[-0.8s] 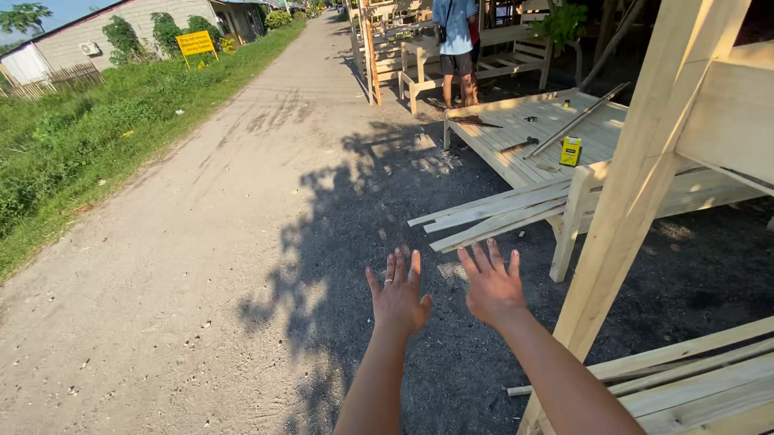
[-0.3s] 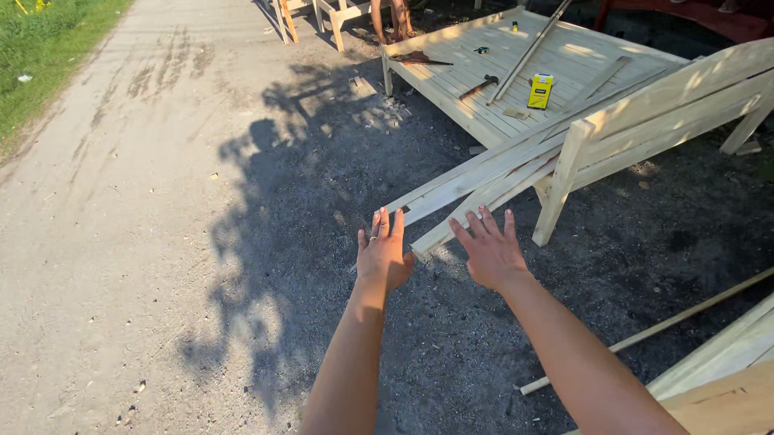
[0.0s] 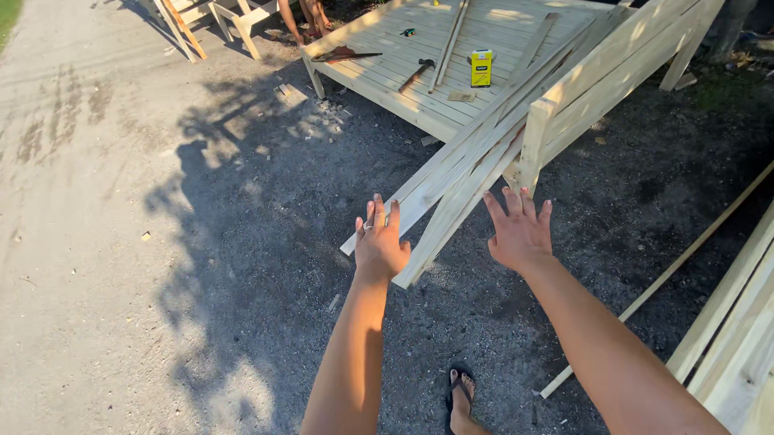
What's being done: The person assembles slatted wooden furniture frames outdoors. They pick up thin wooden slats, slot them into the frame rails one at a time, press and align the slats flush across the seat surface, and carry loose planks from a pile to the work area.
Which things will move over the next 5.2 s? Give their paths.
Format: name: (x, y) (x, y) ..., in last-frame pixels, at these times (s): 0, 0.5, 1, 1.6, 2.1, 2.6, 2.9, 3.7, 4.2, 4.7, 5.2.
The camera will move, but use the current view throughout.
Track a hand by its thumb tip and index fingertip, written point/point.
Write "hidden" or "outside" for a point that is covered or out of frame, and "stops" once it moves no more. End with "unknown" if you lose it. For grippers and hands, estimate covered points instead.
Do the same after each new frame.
long pale wooden plank: (453, 170) (453, 170) (453, 170) (446, 206) (471, 203) (484, 194) (464, 206) (470, 251) (464, 304) (483, 383) outside
left hand: (404, 244)/(392, 200) (419, 205)/(428, 167) (446, 208)/(451, 188) (426, 273)/(424, 240) (474, 276)/(461, 270) (462, 287)/(466, 294) (472, 208)/(471, 220) (427, 343)/(432, 349) (509, 270)/(516, 266) (513, 275)/(541, 313) outside
right hand: (496, 243)/(490, 194) (496, 187)/(499, 147) (496, 203)/(517, 173) (449, 237)/(480, 230) (462, 225)/(495, 233) (474, 244)/(496, 247) (442, 276)/(470, 275) (466, 277)/(502, 267) (458, 335)/(503, 317) outside outside

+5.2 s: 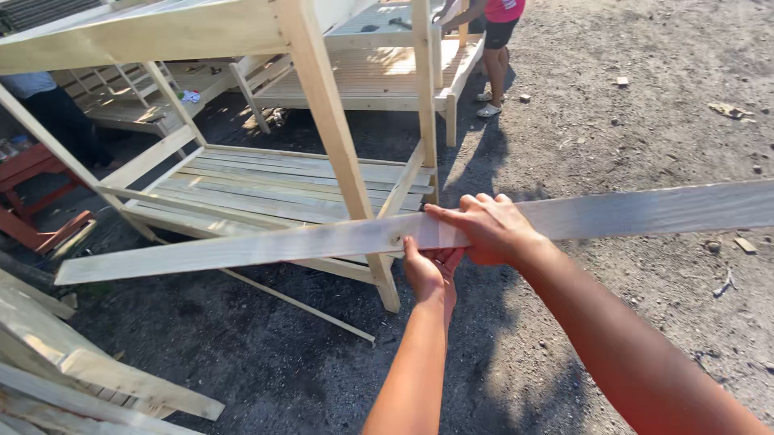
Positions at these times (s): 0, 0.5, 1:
long pale wooden plank: (441, 228) (598, 189) (723, 184)
left hand: (405, 233)/(435, 223) (559, 213)/(553, 173) (737, 194)/(734, 179)
right hand: (472, 256)/(429, 212) (740, 225)/(673, 180) outside

